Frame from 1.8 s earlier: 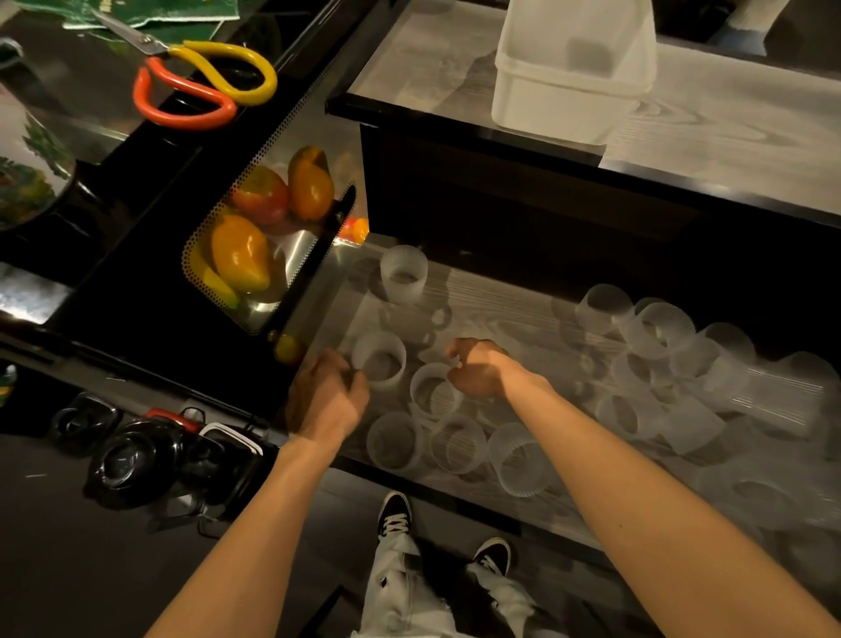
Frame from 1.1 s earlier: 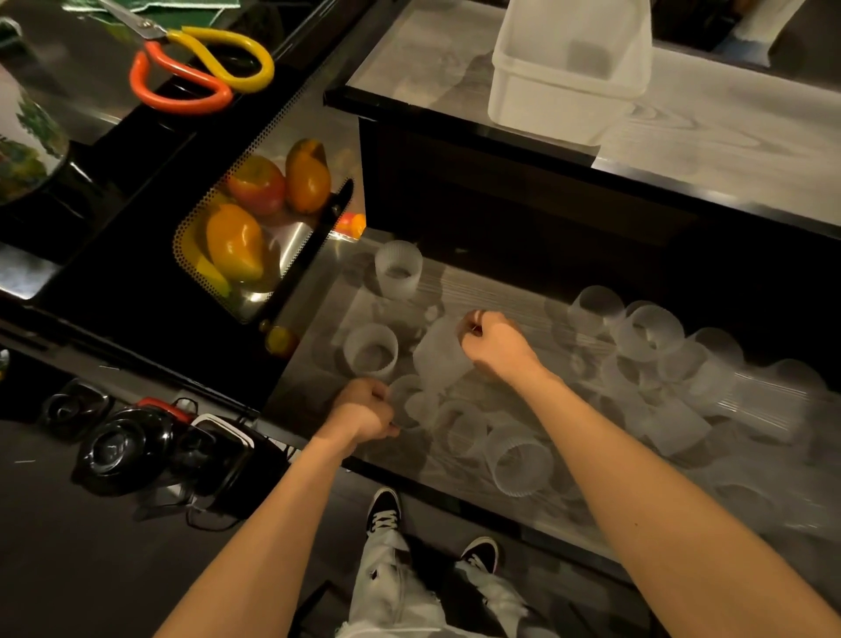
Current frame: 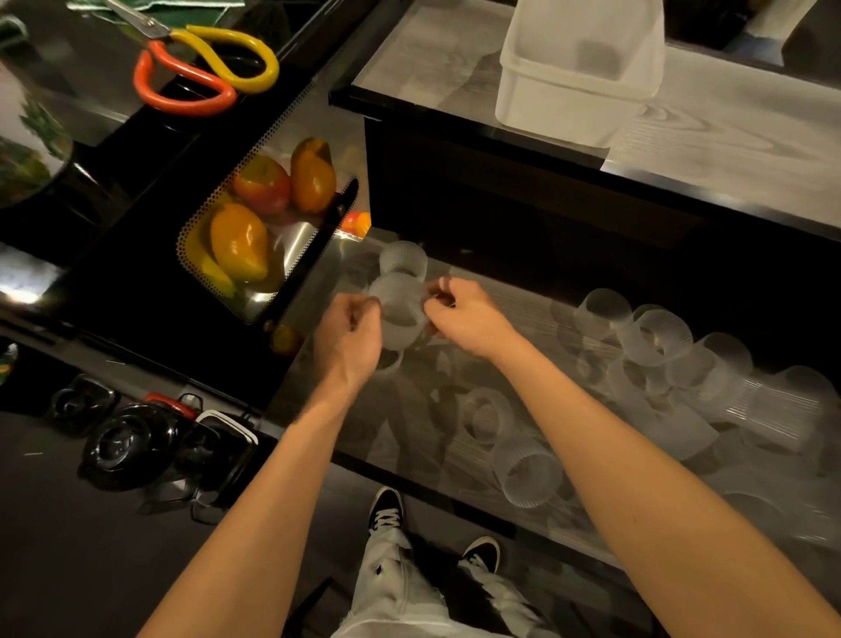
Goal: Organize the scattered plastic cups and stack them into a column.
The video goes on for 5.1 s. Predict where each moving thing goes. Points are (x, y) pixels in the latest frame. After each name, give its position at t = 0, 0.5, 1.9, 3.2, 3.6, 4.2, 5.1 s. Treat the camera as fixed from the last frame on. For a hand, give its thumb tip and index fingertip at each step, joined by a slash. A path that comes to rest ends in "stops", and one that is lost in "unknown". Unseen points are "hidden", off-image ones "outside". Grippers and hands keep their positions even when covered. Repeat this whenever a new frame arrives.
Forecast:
stack of translucent ribbed plastic cups: (397, 308) (377, 329) (404, 244) (538, 373) (542, 376) (555, 402) (555, 402)
left hand: (372, 302)/(376, 305) (355, 321)/(363, 327) (405, 292)/(392, 258) (495, 404)/(493, 337) (510, 405)/(486, 353) (490, 434)/(474, 437) (499, 430)/(503, 435)
right hand: (425, 304)/(420, 292) (395, 327)/(393, 321) (419, 281)/(426, 254) (508, 390)/(504, 351) (514, 395)/(527, 373) (561, 440)/(548, 448) (566, 455)/(548, 458)

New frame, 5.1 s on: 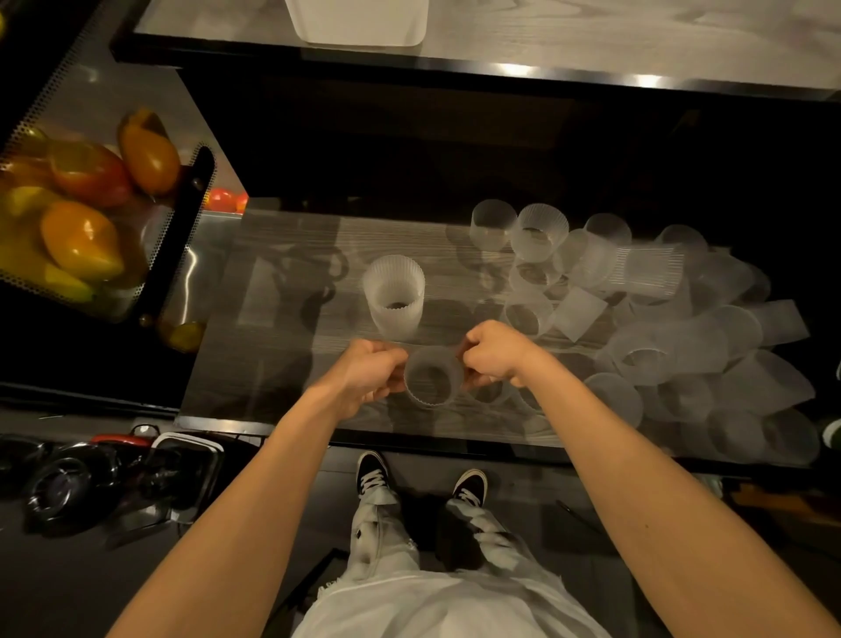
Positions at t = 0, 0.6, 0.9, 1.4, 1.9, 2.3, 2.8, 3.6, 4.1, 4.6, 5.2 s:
stack of translucent ribbed plastic cups: (394, 295) (394, 295) (394, 295) (382, 293) (376, 284) (388, 282) (418, 269) (516, 328) (518, 346) (552, 326) (592, 348)
translucent plastic cup: (434, 375) (436, 374) (436, 276) (393, 263) hidden hidden hidden hidden hidden hidden hidden
left hand: (407, 356)/(414, 360) (417, 367)/(419, 358) (414, 298)/(413, 252) (379, 293)/(370, 242) (366, 292)/(370, 234) (381, 330)/(396, 235) (429, 307)/(431, 248) (500, 369)/(538, 310) (495, 385)/(537, 329) (527, 356)/(577, 301) (557, 377)/(607, 323)
right hand: (475, 362)/(461, 369) (466, 349)/(467, 364) (460, 250)/(458, 261) (440, 253)/(418, 254) (440, 274)/(420, 271) (516, 290)/(506, 294) (439, 310)/(448, 263) (507, 376)/(536, 335) (504, 397)/(537, 354) (539, 374)/(571, 327) (573, 385)/(606, 349)

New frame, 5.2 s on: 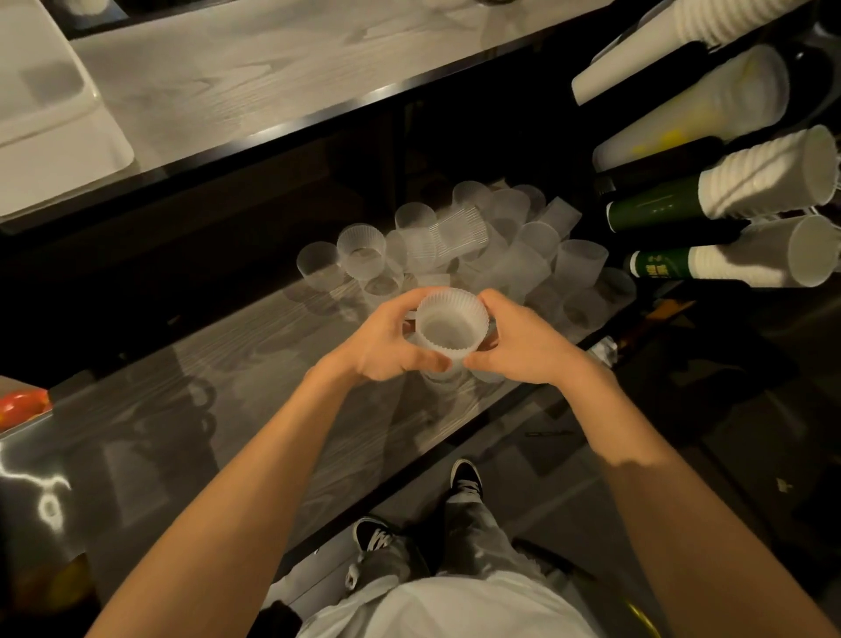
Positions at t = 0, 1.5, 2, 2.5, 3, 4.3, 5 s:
stack of translucent ribbed plastic cups: (449, 330) (503, 263) (597, 278) (583, 293) (561, 297) (433, 256) (401, 286)
left hand: (445, 364)/(453, 297) (503, 258)/(495, 200) (537, 325)/(516, 267) (516, 371)/(495, 316) (512, 368)/(498, 322) (390, 295)/(401, 282) (388, 325)/(383, 304)
right hand: (461, 361)/(464, 317) (505, 300)/(510, 231) (570, 309)/(601, 257) (554, 324)/(586, 280) (542, 331)/(569, 283) (424, 304)/(436, 243) (395, 325)/(403, 262)

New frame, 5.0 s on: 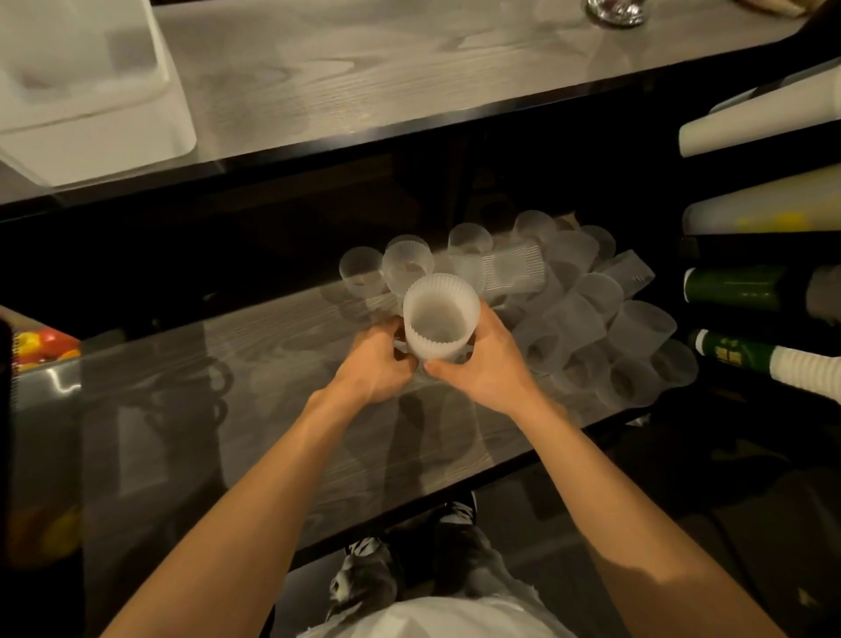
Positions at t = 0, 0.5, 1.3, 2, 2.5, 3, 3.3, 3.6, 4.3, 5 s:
stack of translucent ribbed plastic cups: (440, 320) (440, 351) (475, 359) (451, 366) (500, 296) (497, 300) (519, 290) (499, 293) (465, 325) (478, 279)
left hand: (418, 357)/(418, 332) (407, 377)/(416, 355) (450, 343)/(464, 328) (437, 354)/(445, 348) (412, 330)/(432, 314) (448, 356)/(447, 330) (453, 347)/(448, 309) (455, 349)/(445, 329) (420, 338)/(420, 328) (419, 283)/(384, 243)
right hand: (425, 363)/(448, 296) (430, 393)/(448, 334) (497, 404)/(486, 360) (442, 409)/(442, 358) (471, 346)/(494, 297) (466, 341)/(493, 297) (483, 331)/(517, 287) (469, 329)/(495, 288) (446, 364)/(464, 330) (450, 322)/(479, 280)

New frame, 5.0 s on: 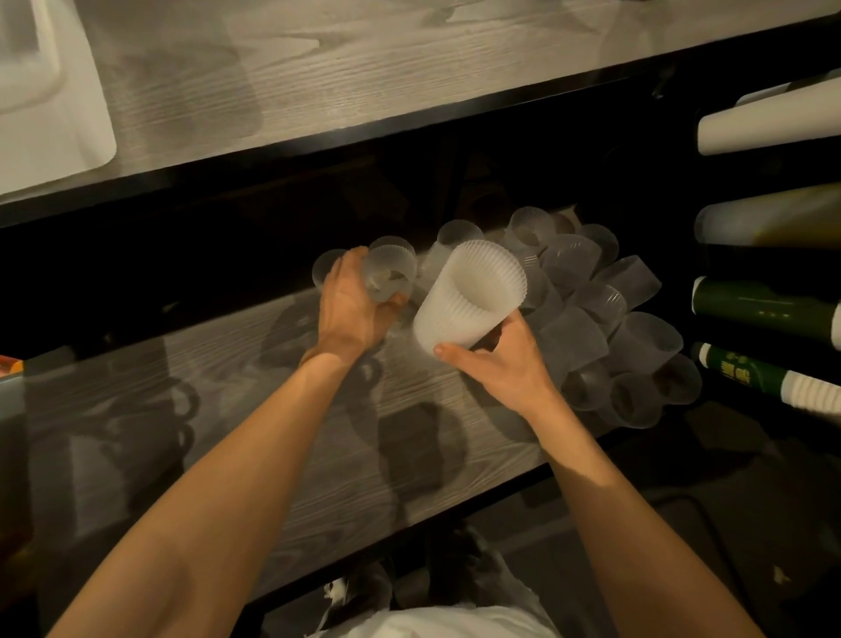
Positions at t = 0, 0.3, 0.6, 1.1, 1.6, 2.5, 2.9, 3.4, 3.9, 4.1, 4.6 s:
stack of translucent ribbed plastic cups: (469, 297) (479, 287) (481, 280) (469, 239) (421, 277) (391, 255) (343, 238) (341, 271) (306, 252) (301, 284) (140, 187)
translucent plastic cup: (388, 272) (397, 292) (395, 299) (394, 299) hidden hidden hidden hidden hidden hidden hidden
translucent plastic cup: (393, 246) (393, 246) (393, 246) (393, 246) (393, 246) (365, 305) hidden hidden hidden hidden hidden
left hand: (403, 296)/(363, 250) (418, 318)/(380, 269) (415, 324)/(383, 277) (415, 326)/(382, 274) (405, 348)/(380, 295) (387, 322)/(358, 272) (344, 282)/(303, 238) (347, 326)/(313, 278) (329, 326)/(291, 264) (318, 350)/(285, 277) (211, 280)/(149, 161)
right hand: (437, 349)/(470, 296) (444, 334)/(480, 284) (447, 329)/(481, 272) (436, 295)/(469, 244) (393, 328)/(430, 272) (369, 315)/(402, 253) (324, 289)/(349, 227) (337, 320)/(356, 260) (306, 314)/(328, 241) (297, 332)/(319, 251) (147, 252)/(178, 127)

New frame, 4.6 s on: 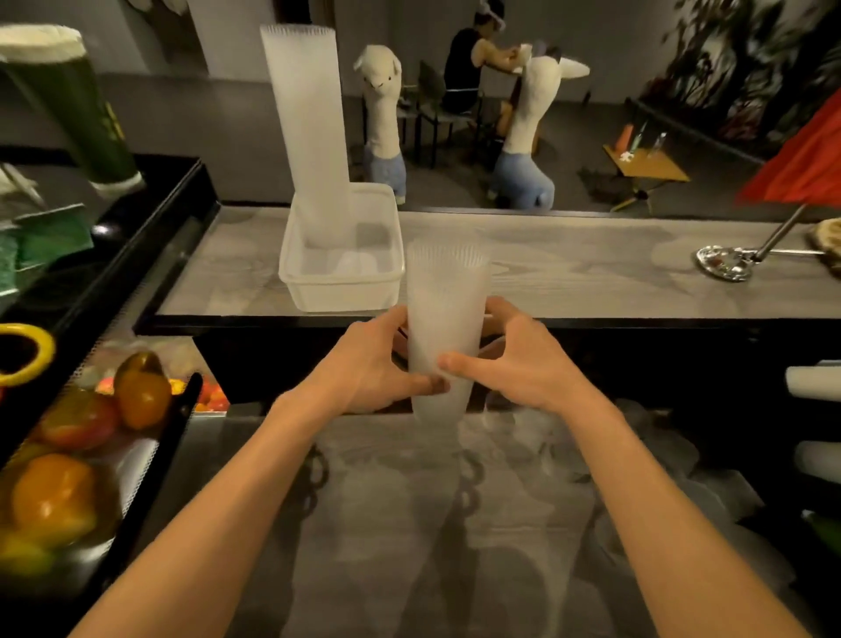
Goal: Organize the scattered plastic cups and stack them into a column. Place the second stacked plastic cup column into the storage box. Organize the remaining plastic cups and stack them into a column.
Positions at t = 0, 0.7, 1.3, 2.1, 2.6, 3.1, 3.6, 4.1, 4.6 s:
stack of translucent ribbed plastic cups: (445, 329) (357, 100) (360, 179) (356, 213) stops
short stack of ribbed plastic cups: (602, 451) (602, 451) (602, 451) (602, 451) (602, 451) (599, 449) (585, 447) (587, 427) (530, 473)
left hand: (449, 381)/(431, 314) (367, 159)/(345, 132) (363, 214)/(335, 192) (489, 228)/(485, 222) (616, 439)/(621, 413) (575, 477)/(573, 424) (569, 462)/(566, 419) (584, 451)/(574, 407) (541, 511)/(508, 449)
right hand: (437, 359)/(458, 304) (356, 136)/(381, 94) (355, 199)/(377, 172) (492, 236)/(493, 231) (682, 425)/(677, 432) (620, 477)/(646, 416) (612, 468)/(622, 409) (611, 448)/(617, 389) (536, 486)/(547, 423)

